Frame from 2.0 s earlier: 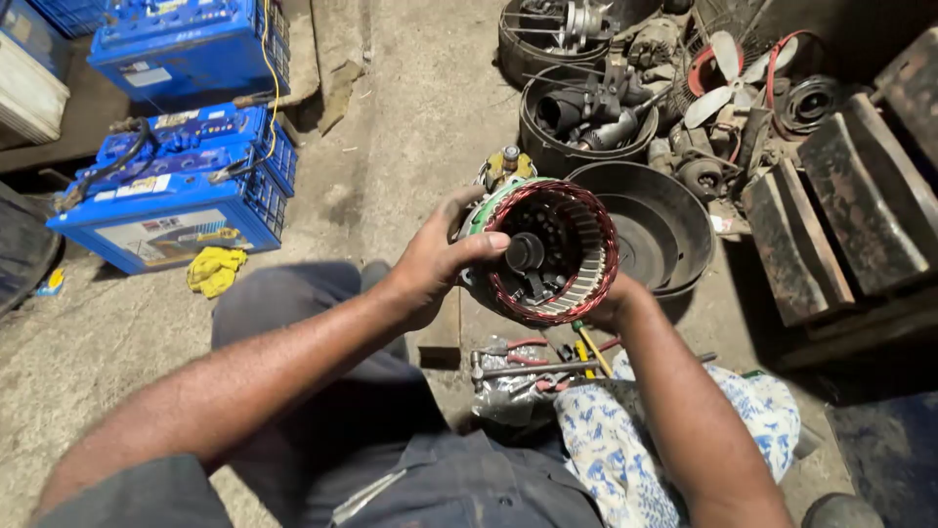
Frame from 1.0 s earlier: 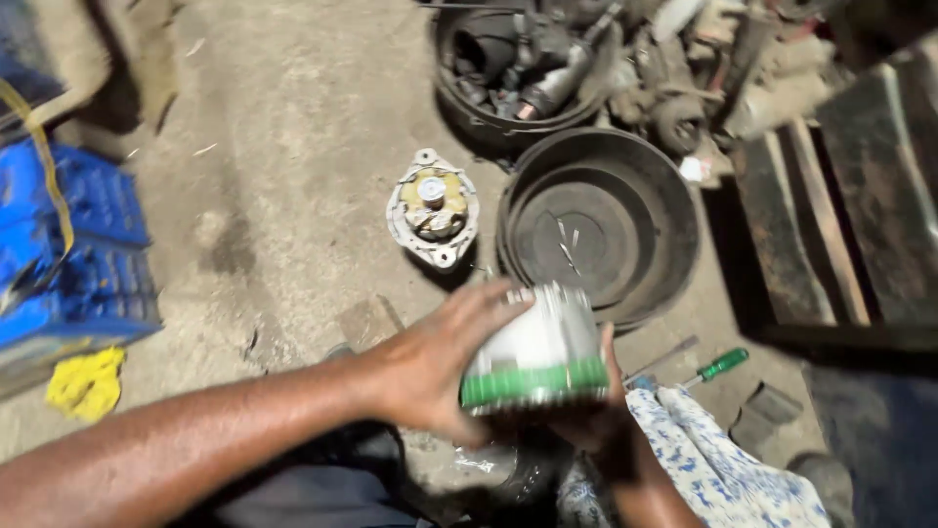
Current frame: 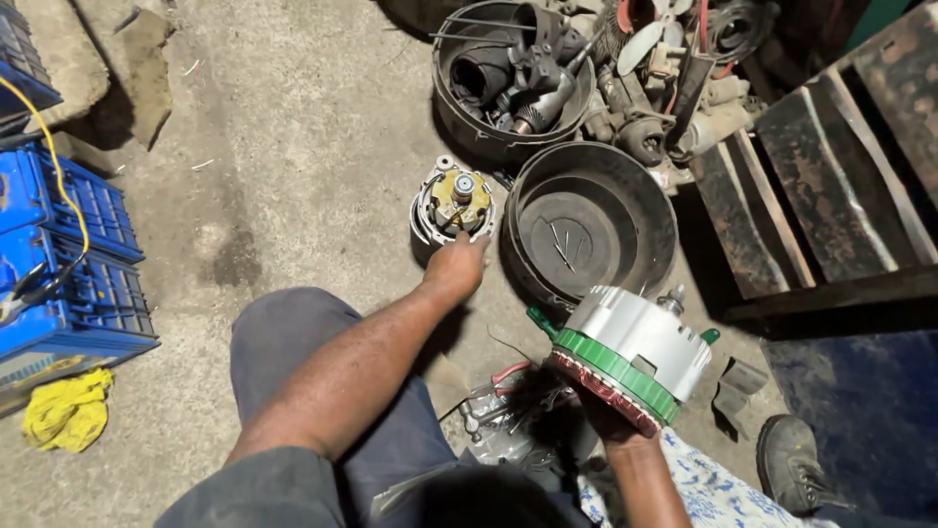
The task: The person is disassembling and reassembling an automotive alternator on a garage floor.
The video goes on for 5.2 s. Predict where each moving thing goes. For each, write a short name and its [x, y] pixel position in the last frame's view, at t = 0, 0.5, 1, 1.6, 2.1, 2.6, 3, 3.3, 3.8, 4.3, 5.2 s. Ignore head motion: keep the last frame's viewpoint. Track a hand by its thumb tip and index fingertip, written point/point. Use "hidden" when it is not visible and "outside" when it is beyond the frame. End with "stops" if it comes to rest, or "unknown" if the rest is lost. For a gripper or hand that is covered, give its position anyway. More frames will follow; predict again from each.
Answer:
silver alternator rear housing with green-banded stator: [630, 356] [588, 343] [530, 343] [495, 328] [495, 322] [516, 268] [499, 257] [487, 251] [484, 254] [486, 253] [478, 235]
alternator front housing with yellow rotor: [454, 208] [451, 215] [425, 293] [425, 293] [425, 293] [425, 293] [425, 293] [425, 293] [425, 293] [425, 293] [450, 309]
left hand: [485, 260]/[479, 241] [476, 270]/[462, 248] [470, 289]/[523, 307] [454, 271]/[489, 269] [452, 270]/[487, 265] [474, 275]/[464, 248] [464, 249]/[467, 261] [463, 252]/[451, 256] [462, 257]/[471, 260] [468, 257]/[471, 261] [454, 240]/[423, 251]
right hand: [652, 345]/[613, 329] [647, 343]/[603, 318] [605, 388]/[594, 292] [510, 417]/[568, 289] [516, 400]/[565, 279] [597, 256]/[545, 227] [557, 207]/[514, 206] [540, 197]/[498, 202] [529, 200]/[490, 210] [533, 200]/[494, 207] [524, 272]/[509, 262]

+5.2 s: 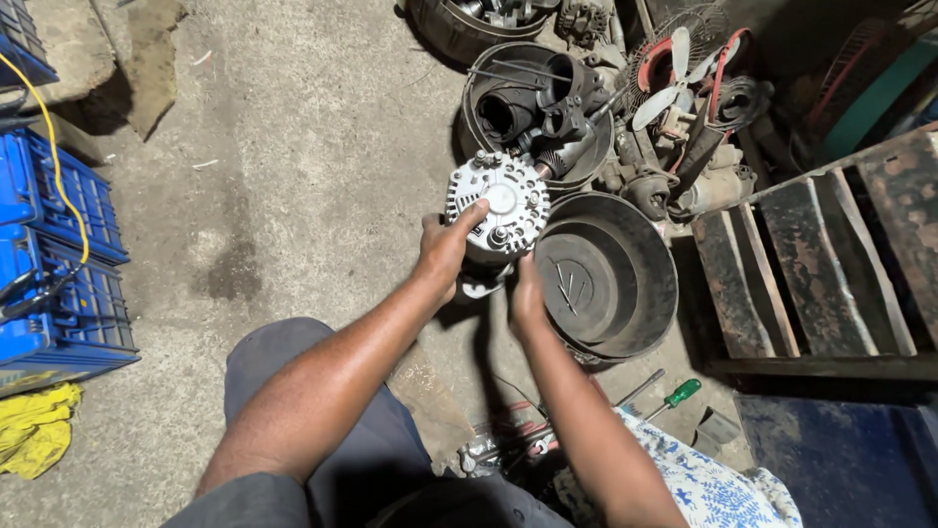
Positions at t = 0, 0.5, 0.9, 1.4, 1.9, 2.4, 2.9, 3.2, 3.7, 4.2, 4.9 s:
silver alternator rear housing with green-banded stator: [497, 207] [482, 183] [481, 188] [496, 202] [503, 217] [505, 219] [523, 204] [501, 191] [475, 173] [495, 203] [508, 224]
alternator front housing with yellow rotor: [481, 261] [487, 250] [490, 250] [490, 264] [492, 272] [495, 272] [506, 270] [509, 249] [499, 247] [495, 277] [495, 277]
left hand: [480, 205]/[439, 218] [467, 185]/[432, 191] [465, 190]/[438, 195] [479, 202]/[455, 203] [488, 214]/[460, 210] [491, 214]/[465, 212] [507, 203]/[505, 200] [486, 185]/[489, 186] [455, 172]/[461, 170] [480, 200]/[474, 198] [496, 218]/[473, 217]
right hand: [527, 250]/[510, 242] [482, 291]/[507, 270] [496, 278]/[519, 248] [504, 274]/[519, 255] [514, 269]/[523, 252] [523, 267]/[534, 251] [523, 273]/[537, 251] [494, 286]/[521, 266] [484, 295]/[511, 271] [539, 249]/[549, 237] [568, 211]/[526, 200]

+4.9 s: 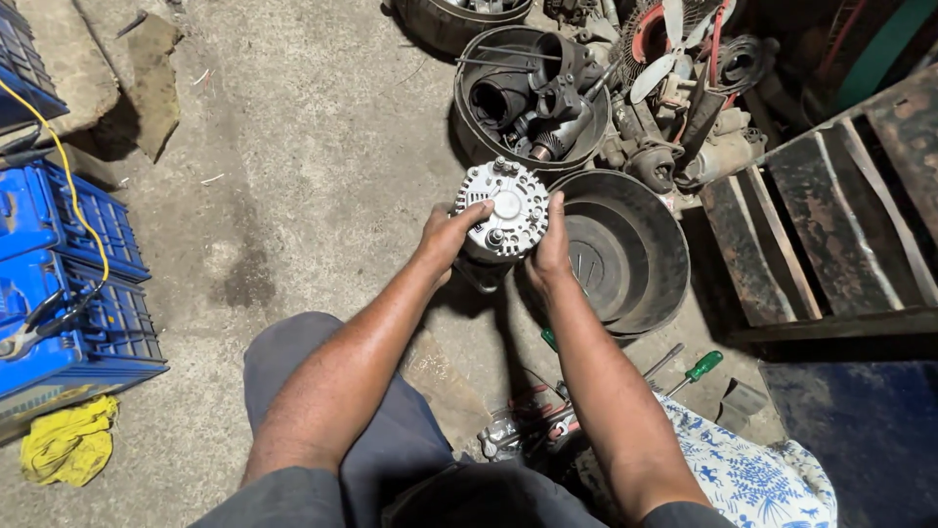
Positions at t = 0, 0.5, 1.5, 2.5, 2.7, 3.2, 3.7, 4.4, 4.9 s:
silver alternator rear housing with green-banded stator: [501, 210] [501, 216] [499, 219] [500, 225] [500, 224] [496, 225] [490, 212] [477, 208] [462, 188]
left hand: [486, 204]/[466, 206] [487, 208]/[475, 212] [487, 209]/[477, 230] [484, 213]/[470, 237] [484, 215]/[466, 237] [479, 215]/[464, 237] [472, 205]/[457, 224] [457, 204]/[446, 218] [446, 170]/[449, 182]
right hand: [560, 192]/[519, 185] [558, 200]/[518, 192] [552, 200]/[516, 196] [550, 199]/[511, 200] [551, 200]/[511, 201] [550, 204]/[514, 202] [485, 269]/[521, 231] [592, 275]/[594, 261] [645, 377]/[646, 372]

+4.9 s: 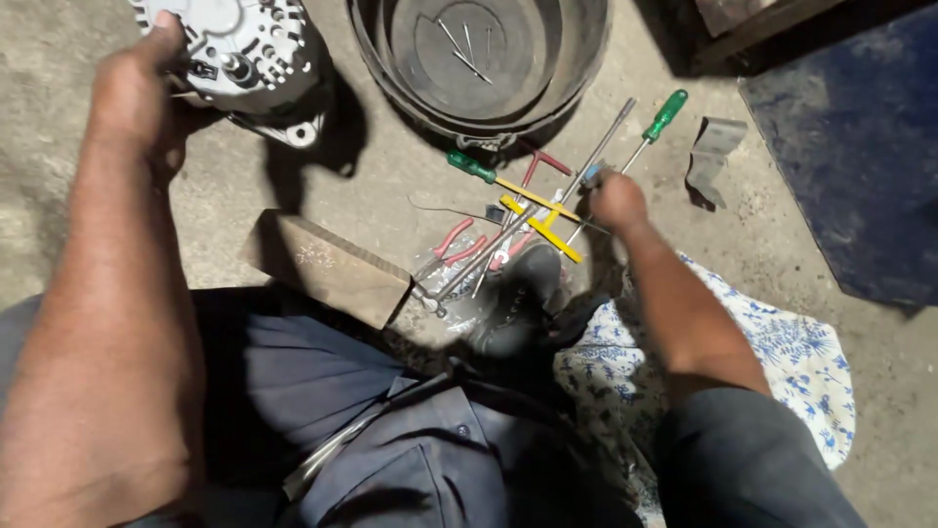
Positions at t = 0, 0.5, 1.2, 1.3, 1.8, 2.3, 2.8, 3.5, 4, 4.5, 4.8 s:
silver alternator rear housing with green-banded stator: [227, 37] [278, 35] [296, 36] [297, 37] [289, 50] [288, 57] [297, 53] [302, 57] [309, 54] [304, 56] [301, 55]
metal ball-peen hammer: [485, 254] [485, 275] [478, 212] [472, 199] [348, 110] [316, 98] [314, 96] [319, 93] [333, 97] [311, 87] [317, 88]
left hand: [170, 17]/[211, 34] [231, 32]/[256, 64] [263, 33]/[224, 41] [266, 34]/[213, 27] [265, 27]/outside [272, 39]/outside [284, 46]/[233, 16] [282, 50]/[246, 37] stops
right hand: [592, 190]/[594, 183] [476, 284]/[463, 270] [499, 220]/[500, 204] [491, 195]/[490, 182] [373, 89]/[378, 76] [348, 84]/[349, 50] [349, 83]/[346, 44] [351, 81]/[346, 41] [365, 83]/[358, 44] [341, 77]/[328, 34] [350, 75]/[336, 29]

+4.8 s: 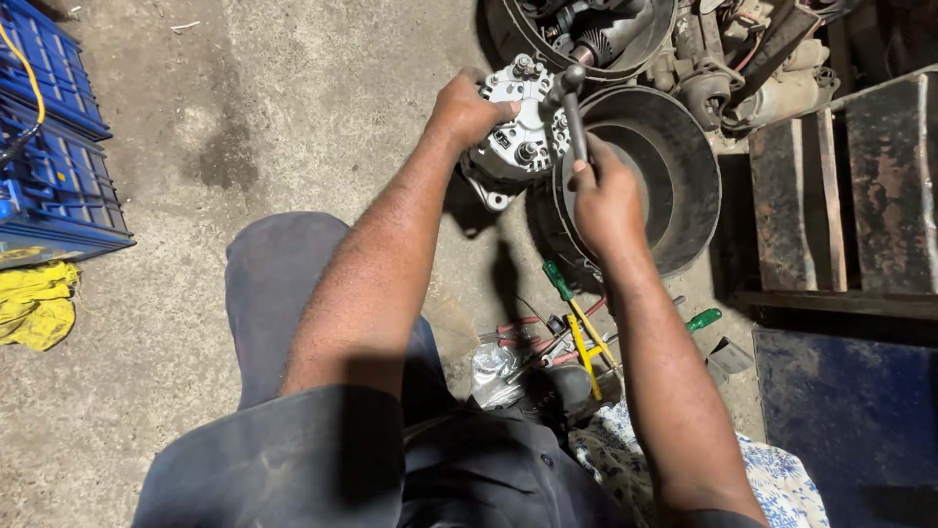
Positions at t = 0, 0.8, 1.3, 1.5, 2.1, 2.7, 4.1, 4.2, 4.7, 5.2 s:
metal ball-peen hammer: [583, 167] [599, 148] [588, 160] [614, 141] [598, 147] [581, 152] [614, 143] [594, 152] [584, 164] [599, 158]
right hand: [576, 162]/[587, 129] [586, 145]/[598, 109] [580, 154]/[591, 112] [603, 142]/[622, 97] [584, 144]/[594, 101] [576, 159]/[588, 116] [611, 139]/[640, 91] [588, 158]/[594, 113] [586, 154]/[607, 108] [608, 144]/[638, 102]

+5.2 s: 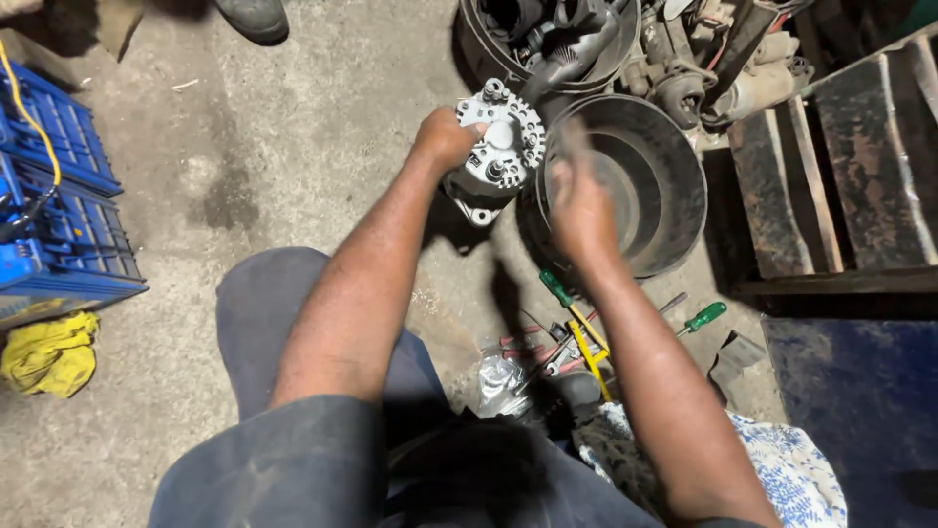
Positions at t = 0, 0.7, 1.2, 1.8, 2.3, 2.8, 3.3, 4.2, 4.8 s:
silver alternator rear housing with green-banded stator: [495, 141] [498, 132] [502, 122] [497, 125] [494, 121] [493, 130] [496, 136] [501, 124] [500, 135]
metal ball-peen hammer: [569, 172] [580, 277] [547, 286] [585, 274] [553, 275] [577, 166] [563, 161] [577, 288] [573, 332]
left hand: [482, 128]/[466, 125] [485, 120]/[456, 78] [503, 119]/[463, 90] [495, 117]/[449, 90] [490, 115]/[446, 91] [487, 123]/[460, 91] [490, 127]/[462, 97] [495, 121]/[465, 85] [422, 162]/[424, 142]
right hand: [575, 158]/[598, 116] [588, 245]/[577, 251] [553, 258]/[541, 261] [609, 242]/[596, 241] [569, 246]/[556, 247] [570, 160]/[576, 145] [552, 155]/[558, 136] [565, 279]/[573, 256] [498, 330]/[511, 296]

